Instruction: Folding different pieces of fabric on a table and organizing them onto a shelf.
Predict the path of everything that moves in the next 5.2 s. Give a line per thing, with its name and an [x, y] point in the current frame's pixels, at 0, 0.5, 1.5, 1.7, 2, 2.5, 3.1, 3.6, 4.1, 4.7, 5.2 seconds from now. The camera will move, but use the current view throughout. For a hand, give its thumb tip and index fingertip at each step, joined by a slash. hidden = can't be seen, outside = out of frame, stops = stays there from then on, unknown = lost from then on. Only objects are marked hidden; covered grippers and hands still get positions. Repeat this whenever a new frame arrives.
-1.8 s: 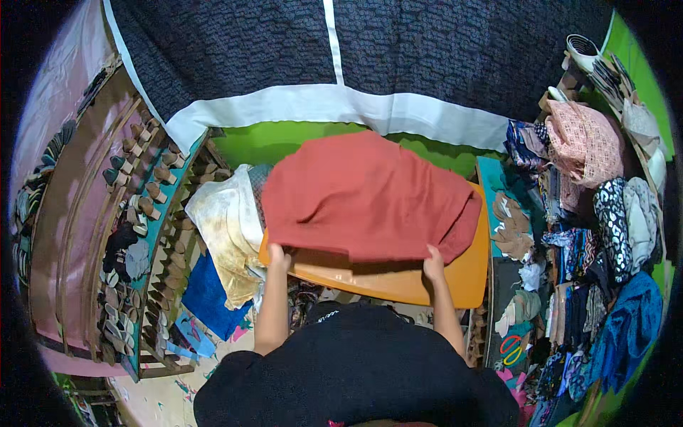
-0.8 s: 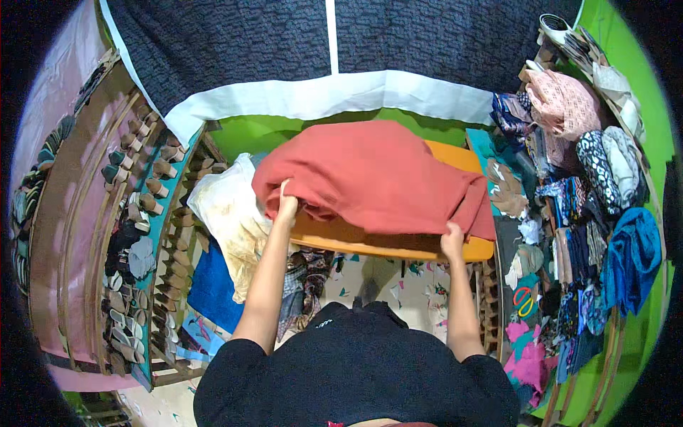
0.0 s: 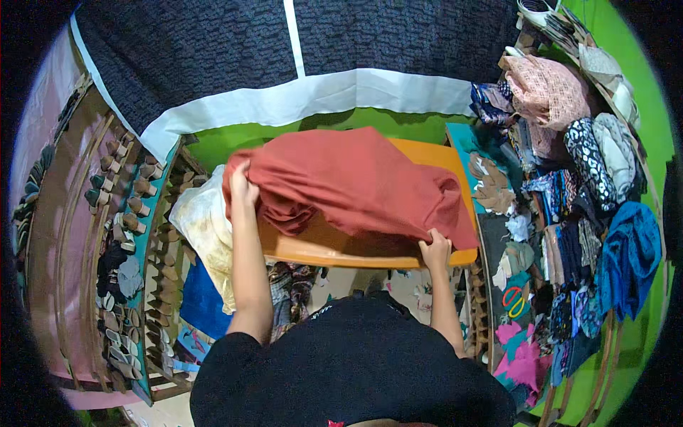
large rust-red fabric: [347, 187] [371, 183] [352, 179] [347, 179] [339, 179] [333, 168] [341, 142] [360, 172] [366, 180] [368, 187] [374, 183]
left hand: [248, 159]/[249, 151] [361, 210]/[352, 189] [279, 192]/[275, 193] [259, 187]/[263, 193] [252, 183]/[259, 191] [234, 121]/[236, 131] [330, 76]/[327, 75] [318, 162]/[308, 151] [326, 187]/[310, 190] [352, 187]/[340, 175] [327, 198]/[331, 194]
right hand: [423, 241]/[430, 236] [443, 168]/[458, 155] [342, 230]/[338, 196] [333, 226]/[334, 192] [331, 213]/[323, 188] [348, 203]/[348, 199] [355, 230]/[352, 233] [351, 237]/[349, 239] [346, 234]/[340, 231] [396, 174]/[405, 160] [429, 118]/[426, 126]

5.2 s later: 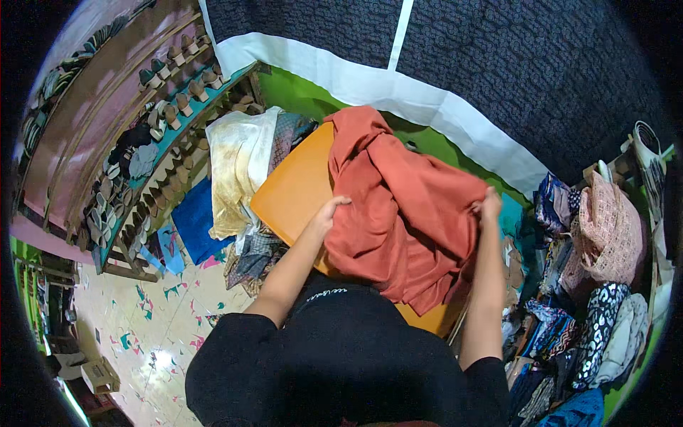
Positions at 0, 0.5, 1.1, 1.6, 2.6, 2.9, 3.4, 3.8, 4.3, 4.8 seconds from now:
large rust-red fabric: [400, 213] [415, 207] [414, 216] [410, 215] [375, 206] [378, 214] [356, 186] [364, 182] [357, 185] [367, 194]
left hand: [348, 200]/[355, 199] [339, 158]/[350, 162] [340, 193]/[340, 204] [332, 217]/[326, 220] [270, 139]/[284, 139] [302, 224]/[302, 220] [242, 111]/[259, 113] [232, 127]/[241, 125] [236, 136]/[243, 132] [265, 164]/[264, 149]
right hand: [491, 185]/[483, 191] [528, 228]/[519, 235] [405, 257]/[427, 246] [401, 271]/[418, 257] [386, 297]/[394, 299] [368, 301]/[373, 299] [415, 322]/[426, 315] [438, 321]/[444, 314] [429, 292]/[439, 293] [393, 288]/[405, 290]

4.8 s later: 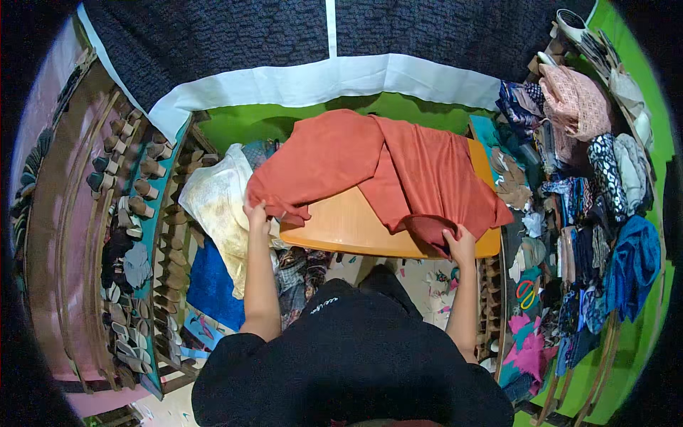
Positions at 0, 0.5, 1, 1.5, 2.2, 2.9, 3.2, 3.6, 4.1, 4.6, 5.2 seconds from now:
large rust-red fabric: [379, 171] [387, 161] [400, 159] [387, 112] [432, 128] [395, 168] [383, 175] [377, 195] [387, 190] [392, 193] [403, 202]
left hand: [266, 199]/[254, 187] [336, 194]/[311, 168] [302, 107]/[305, 109] [233, 43]/[241, 38] [374, 137]/[364, 113] [345, 175]/[339, 178] [318, 193]/[315, 191] [350, 265]/[347, 211] [377, 229]/[382, 214] [394, 243]/[398, 227] [311, 229]/[318, 217]
right hand: [446, 232]/[455, 229] [427, 196]/[438, 181] [387, 213]/[384, 180] [444, 136]/[443, 134] [449, 125]/[450, 115] [457, 224]/[458, 211] [480, 208]/[481, 202] [422, 239]/[417, 227] [452, 233]/[447, 221] [510, 227]/[511, 216] [540, 255]/[541, 252]

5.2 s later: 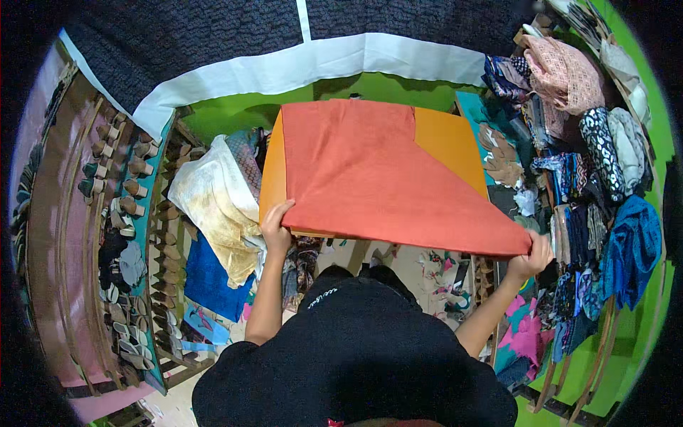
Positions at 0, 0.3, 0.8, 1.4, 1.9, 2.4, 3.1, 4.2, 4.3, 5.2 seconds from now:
large rust-red fabric: [374, 181] [373, 163] [397, 173] [413, 208] [415, 215] [400, 206] [418, 211] [413, 173] [407, 175] [384, 167]
left hand: [286, 213]/[292, 202] [268, 155]/[270, 147] [299, 200]/[305, 196] [352, 254]/[347, 225] [453, 286]/[467, 261] [457, 294]/[475, 277] [358, 225]/[339, 215] [398, 244]/[391, 246] [373, 218]/[375, 230] [376, 202]/[372, 211]
right hand: [527, 235]/[529, 232] [525, 205]/[529, 195] [592, 228]/[587, 227] [553, 263]/[545, 260] [469, 299]/[474, 280] [467, 255]/[444, 257] [532, 237]/[519, 229] [390, 198]/[390, 191] [401, 203]/[396, 195] [394, 231]/[408, 201]

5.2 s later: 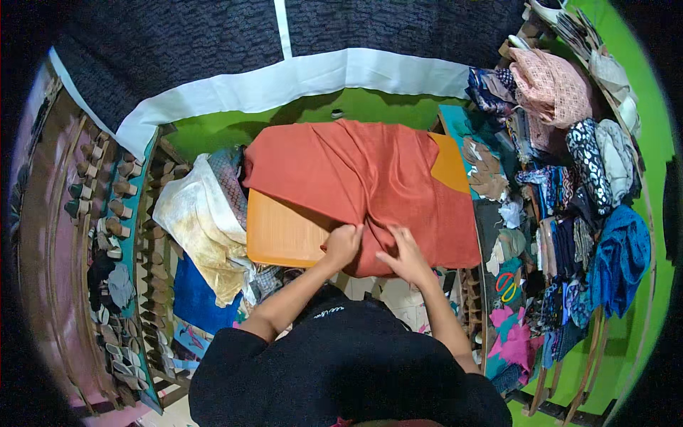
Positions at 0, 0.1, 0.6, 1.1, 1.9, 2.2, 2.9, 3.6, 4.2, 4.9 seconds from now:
large rust-red fabric: [368, 192] [361, 191] [354, 196] [357, 205] [342, 212] [346, 208] [333, 211] [339, 213] [348, 216] [348, 222]
left hand: [360, 227]/[356, 236] [369, 252]/[368, 253] [292, 221]/[308, 223] [246, 209]/[255, 206] [302, 260]/[313, 259] [237, 245]/[250, 234] [210, 225]/[216, 218] [349, 280]/[341, 275] [283, 224]/[291, 213] [322, 212]/[325, 212]
right hand: [379, 257]/[392, 226] [356, 237]/[372, 205] [384, 228]/[373, 212] [410, 304]/[403, 295] [362, 249]/[362, 245] [386, 292]/[380, 283] [401, 306]/[402, 296] [356, 226]/[391, 210] [380, 273]/[373, 262] [460, 259]/[461, 247]

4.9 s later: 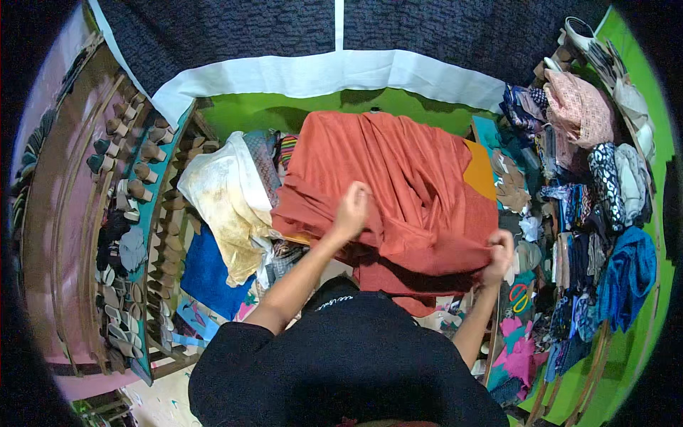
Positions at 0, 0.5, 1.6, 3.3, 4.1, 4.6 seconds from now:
large rust-red fabric: [390, 205] [386, 202] [395, 205] [374, 202] [386, 206] [389, 205]
left hand: [363, 193]/[366, 195] [382, 239]/[384, 223] [260, 182]/[258, 174] [281, 209]/[290, 210] [271, 180]/[269, 175] [300, 168]/[299, 146]
right hand: [489, 248]/[490, 238] [428, 243]/[431, 236] [512, 248]/[535, 229] [428, 207]/[437, 200] [485, 246]/[492, 235] [443, 222]/[447, 234]

